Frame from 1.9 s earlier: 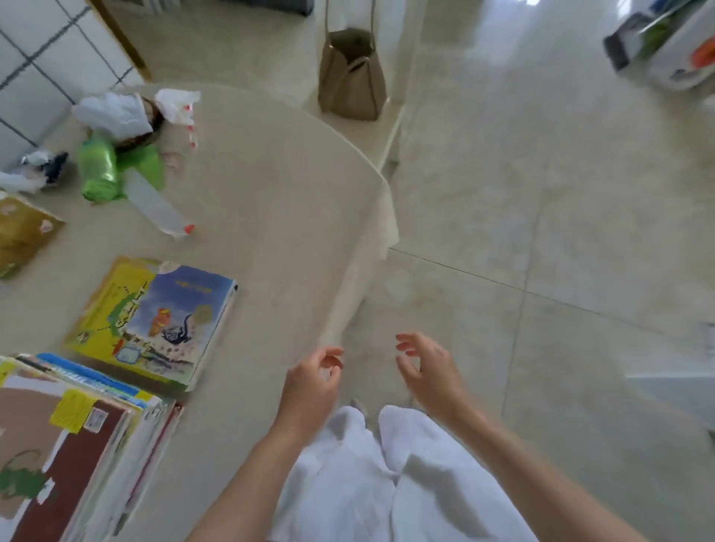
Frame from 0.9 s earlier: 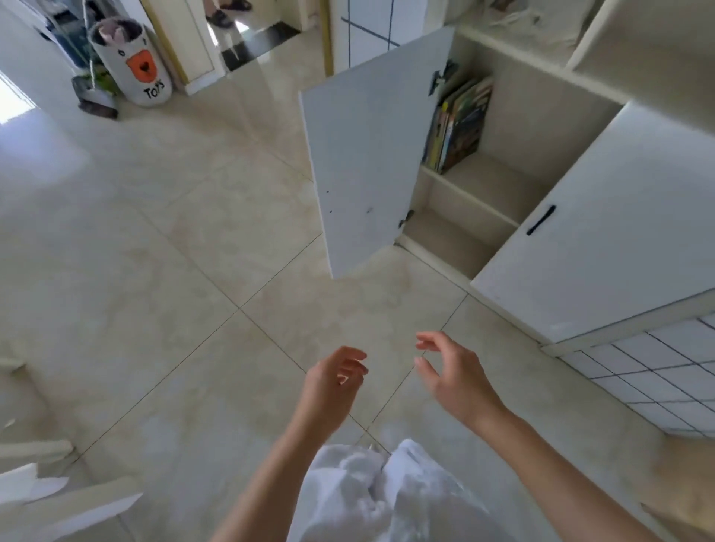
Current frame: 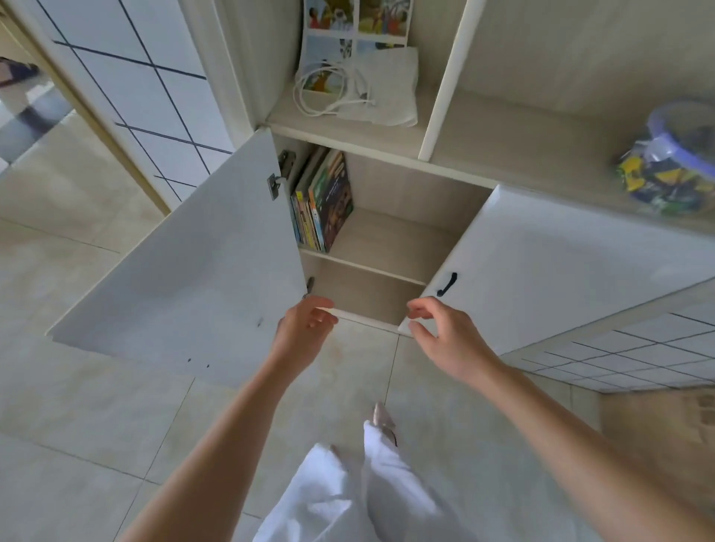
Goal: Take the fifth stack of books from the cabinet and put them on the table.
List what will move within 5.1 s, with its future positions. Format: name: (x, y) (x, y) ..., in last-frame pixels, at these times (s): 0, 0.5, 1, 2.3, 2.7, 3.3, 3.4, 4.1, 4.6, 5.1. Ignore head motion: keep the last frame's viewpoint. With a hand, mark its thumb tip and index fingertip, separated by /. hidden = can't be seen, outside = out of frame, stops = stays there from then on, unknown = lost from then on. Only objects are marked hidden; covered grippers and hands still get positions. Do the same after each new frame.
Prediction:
stack of books with dark blue 'The Moon Cakes' cover: (332, 201) (332, 201) (332, 201) (336, 196) (345, 193) (341, 194) (340, 196) (349, 223) (334, 229) (335, 259)
left hand: (324, 322)/(336, 309) (321, 262)/(327, 247) (315, 237)/(310, 224) (324, 228)/(310, 209) (336, 226)/(318, 211) (332, 224)/(308, 203) (332, 220)/(302, 201) (341, 253)/(323, 233) (323, 250)/(306, 238) (318, 266)/(307, 258)
right hand: (412, 322)/(408, 307) (369, 235)/(363, 229) (326, 195)/(331, 202) (328, 198)/(329, 195) (332, 199)/(334, 197) (331, 199)/(334, 197) (330, 198)/(333, 197) (333, 226)/(335, 228) (340, 220)/(341, 190) (341, 234)/(342, 219)

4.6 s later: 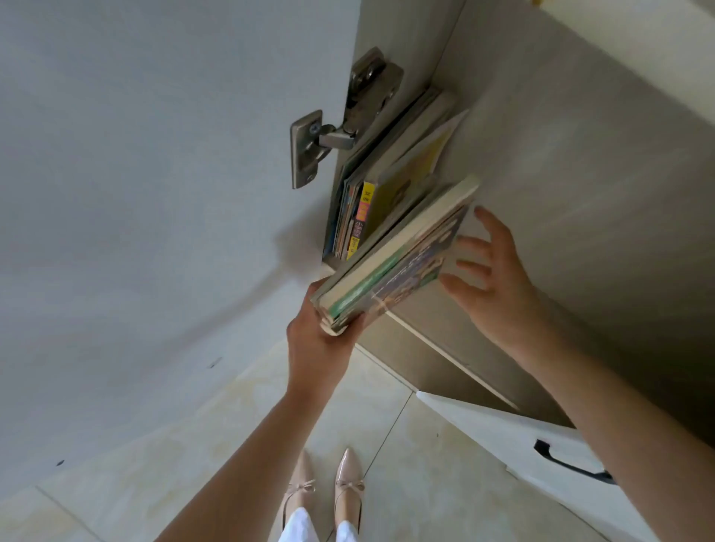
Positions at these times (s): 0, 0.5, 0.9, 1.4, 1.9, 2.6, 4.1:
stack of books with dark blue 'The Moon Cakes' cover: (398, 257) (379, 309) (383, 350) outside hidden hidden hidden
left hand: (367, 313)/(343, 279) (347, 338)/(330, 315) (337, 396)/(314, 346) outside unknown
right hand: (434, 279)/(462, 209) (418, 298)/(427, 259) (441, 356)/(447, 325) outside outside unknown

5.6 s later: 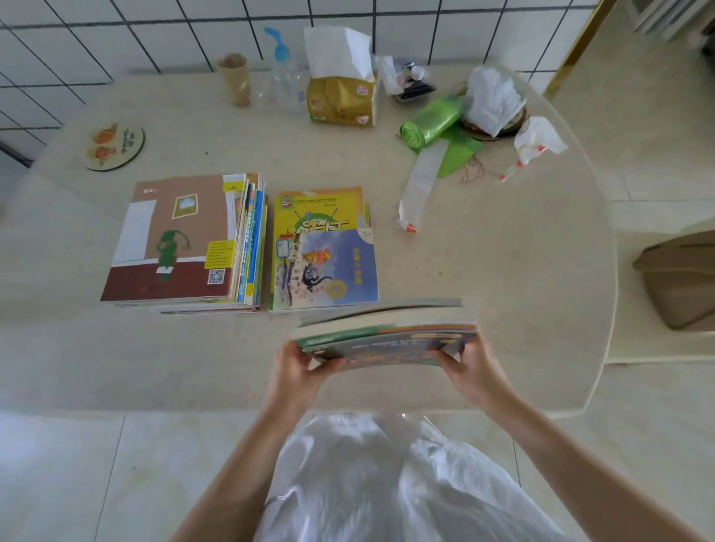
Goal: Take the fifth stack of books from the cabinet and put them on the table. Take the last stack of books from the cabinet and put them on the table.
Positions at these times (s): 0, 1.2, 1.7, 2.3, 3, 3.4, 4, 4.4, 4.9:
stack of books with dark blue 'The Moon Cakes' cover: (387, 338) (347, 251) (330, 246) (327, 245) (317, 243) (317, 243) (317, 243) (317, 243) hidden
left hand: (344, 365)/(334, 352) (289, 249)/(288, 232) (287, 241)/(259, 226) (306, 245)/(259, 233) (323, 295)/(276, 265) (347, 287)/(350, 262) (384, 371)/(400, 364) outside outside
right hand: (434, 351)/(437, 336) (390, 242)/(384, 226) (356, 244)/(355, 226) (342, 249)/(351, 223) (371, 282)/(382, 244) (388, 297)/(405, 265) (413, 434)/(439, 407) outside outside

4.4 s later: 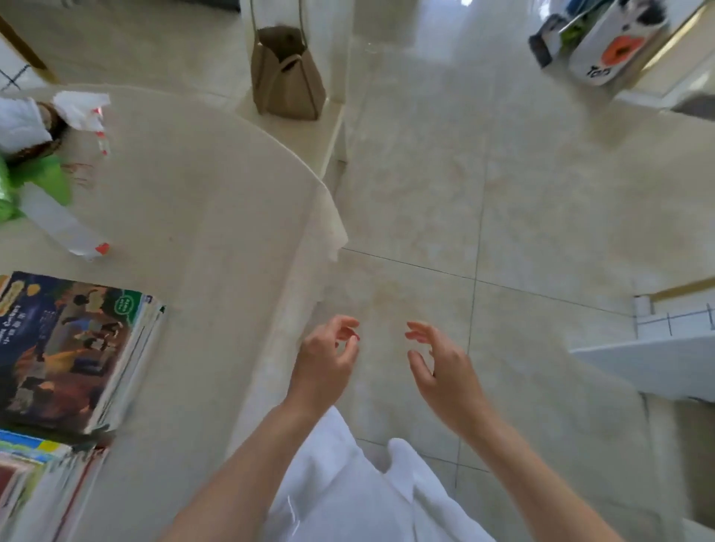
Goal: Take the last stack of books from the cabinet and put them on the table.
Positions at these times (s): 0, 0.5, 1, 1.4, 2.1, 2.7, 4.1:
left hand: (352, 338)/(359, 327) (601, 507)/(628, 511) outside outside outside outside outside
right hand: (413, 353)/(406, 325) outside outside outside outside outside outside

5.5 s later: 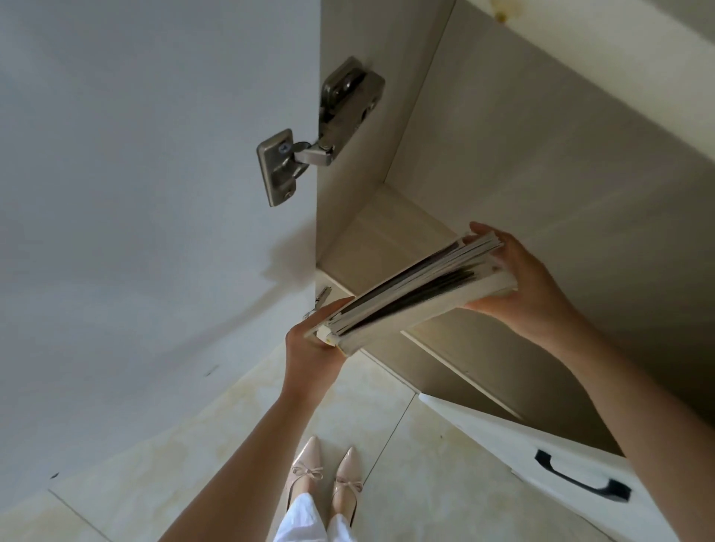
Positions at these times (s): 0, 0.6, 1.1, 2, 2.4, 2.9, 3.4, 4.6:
stack of books with yellow cartoon-girl cover: (411, 291) (403, 294) (377, 367) hidden hidden hidden hidden hidden
left hand: (361, 335)/(352, 305) (364, 329)/(354, 299) (353, 412)/(329, 352) unknown
right hand: (450, 315)/(462, 233) (421, 298)/(433, 261) (436, 370)/(444, 333) unknown

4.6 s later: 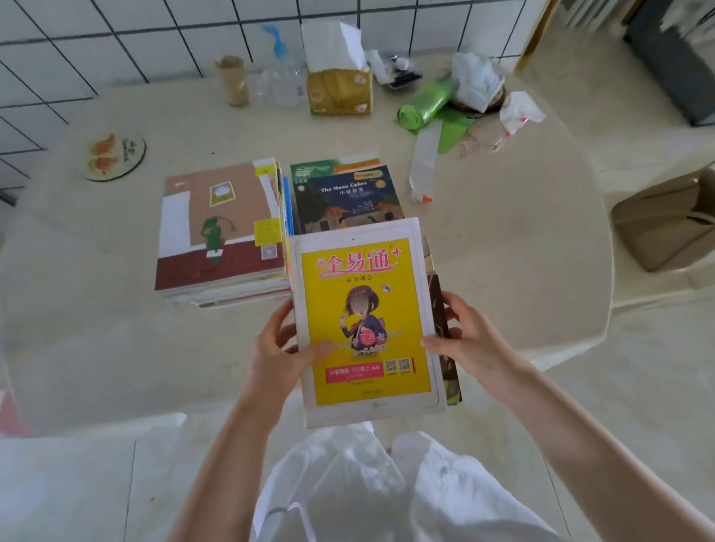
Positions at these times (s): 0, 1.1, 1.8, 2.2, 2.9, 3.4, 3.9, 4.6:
stack of books with yellow cartoon-girl cover: (365, 322) (362, 301) (366, 296) (389, 238) (353, 203) (349, 201) (348, 204) (347, 196)
left hand: (332, 345)/(300, 299) (329, 323)/(308, 297) (329, 318)/(312, 307) (350, 270)/(326, 246) (328, 219)/(319, 211) (344, 205)/(302, 197) (347, 216)/(289, 204) (343, 234)/(312, 200)
right hand: (419, 341)/(425, 297) (398, 315)/(403, 269) (400, 312)/(403, 288) (432, 263)/(435, 239) (388, 196)/(386, 192) (384, 199)/(381, 193) (365, 189)/(382, 202) (389, 186)/(395, 180)

